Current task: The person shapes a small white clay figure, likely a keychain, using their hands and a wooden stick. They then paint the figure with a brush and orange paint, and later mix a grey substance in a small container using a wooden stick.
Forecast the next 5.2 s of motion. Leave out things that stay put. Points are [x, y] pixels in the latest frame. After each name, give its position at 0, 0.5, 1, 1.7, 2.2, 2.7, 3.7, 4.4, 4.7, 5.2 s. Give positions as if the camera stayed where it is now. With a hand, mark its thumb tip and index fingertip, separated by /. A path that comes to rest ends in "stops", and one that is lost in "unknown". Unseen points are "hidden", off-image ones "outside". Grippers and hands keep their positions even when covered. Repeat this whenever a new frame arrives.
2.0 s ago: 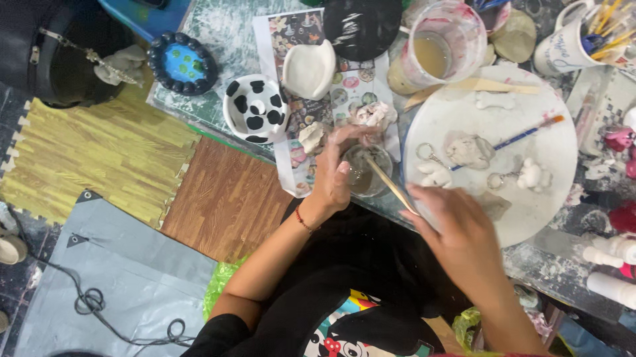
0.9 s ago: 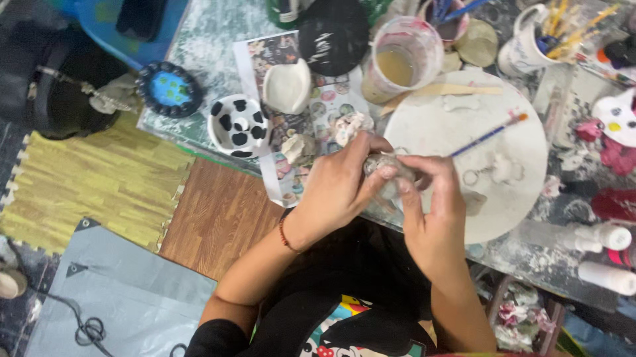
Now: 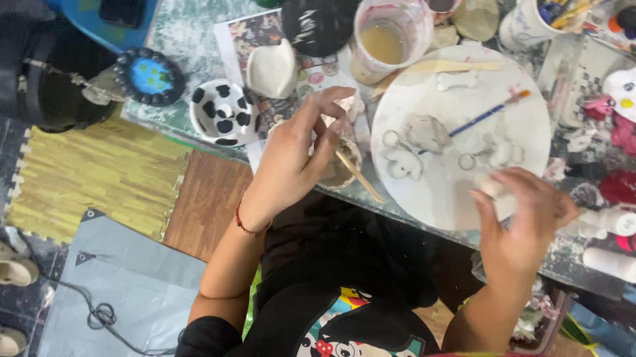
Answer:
small off-white clay piece: [495, 189] [350, 196] [358, 172] [357, 147] [330, 155] [321, 156] [350, 163] [357, 159] [363, 153] [365, 158]
left hand: [338, 133]/[346, 99] [334, 201]/[340, 174] [337, 155]/[355, 158] [339, 127]/[356, 143] [322, 140]/[331, 146] [308, 140]/[322, 146] [323, 154]/[346, 157] [333, 143]/[357, 141] [337, 137]/[358, 138] [341, 159]/[345, 155]
right hand: [464, 192]/[491, 174] [336, 198]/[354, 181] [349, 153]/[363, 162] [357, 134]/[361, 145] [338, 162]/[355, 158] [340, 180]/[342, 166] [332, 168]/[356, 159] [347, 152]/[364, 155] [347, 150]/[372, 148] [347, 156]/[376, 156]

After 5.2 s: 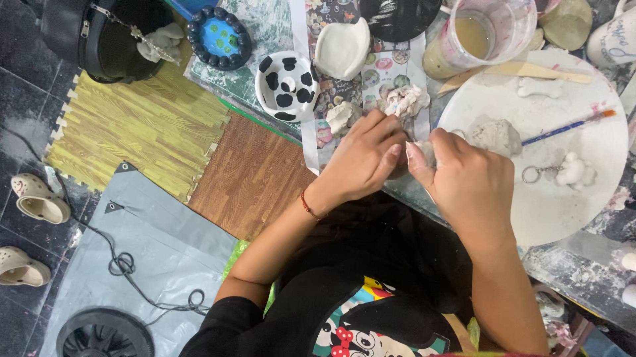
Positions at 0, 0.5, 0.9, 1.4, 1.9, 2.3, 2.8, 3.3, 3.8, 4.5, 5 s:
small off-white clay piece: [422, 153] [416, 152] [415, 151] [414, 149] [400, 143] [380, 147] [393, 154] [401, 142] [412, 150] [418, 143] [420, 139]
left hand: [400, 150]/[402, 147] [411, 145]/[407, 142] [413, 143]/[411, 142] [411, 146]/[412, 136] [394, 128]/[402, 129] [372, 129]/[383, 136] [389, 133]/[393, 144] [385, 120]/[400, 134] [378, 122]/[407, 143] [382, 148]/[410, 102] [398, 141]/[416, 121]
right hand: [406, 147]/[437, 153] [420, 140]/[421, 145] [424, 131]/[422, 144] [431, 132]/[426, 148] [420, 126]/[417, 132] [389, 156]/[401, 148] [395, 148]/[408, 140] [385, 148]/[412, 139] [407, 141]/[427, 145] [414, 131]/[435, 143] [407, 131]/[432, 144]

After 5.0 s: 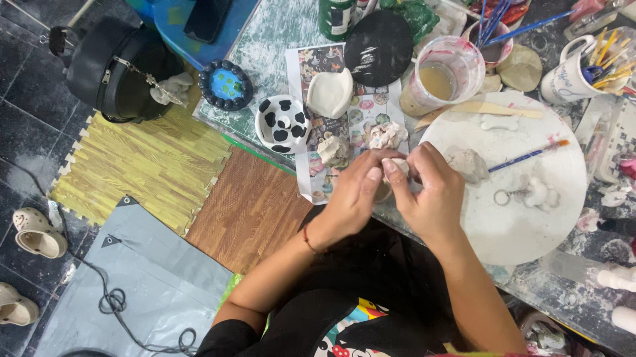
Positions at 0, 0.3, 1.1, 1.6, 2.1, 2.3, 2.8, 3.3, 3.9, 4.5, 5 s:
left hand: [378, 170]/[394, 154] [386, 170]/[392, 172] [383, 160]/[390, 168] [380, 156]/[396, 167] [383, 150]/[384, 179] [382, 151]/[385, 177] [382, 145]/[386, 171] [381, 161]/[390, 155] [389, 163]/[381, 165] [382, 151]/[395, 155] [393, 155]/[402, 164]
right hand: [385, 161]/[408, 173] [390, 164]/[402, 172] [390, 161]/[398, 171] [394, 162]/[395, 168] [392, 159]/[392, 163] [390, 160]/[392, 163] [389, 155]/[395, 163] [391, 159]/[393, 155] [397, 150]/[390, 159] [388, 154]/[392, 162] [401, 159]/[406, 174]

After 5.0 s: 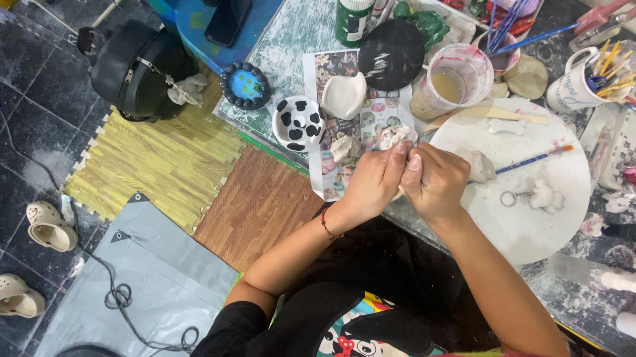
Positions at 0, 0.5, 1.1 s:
left hand: [402, 149]/[410, 160] [395, 146]/[404, 155] [390, 181]/[378, 165]
right hand: [409, 152]/[413, 168] [397, 153]/[405, 157] [405, 222]/[422, 193]

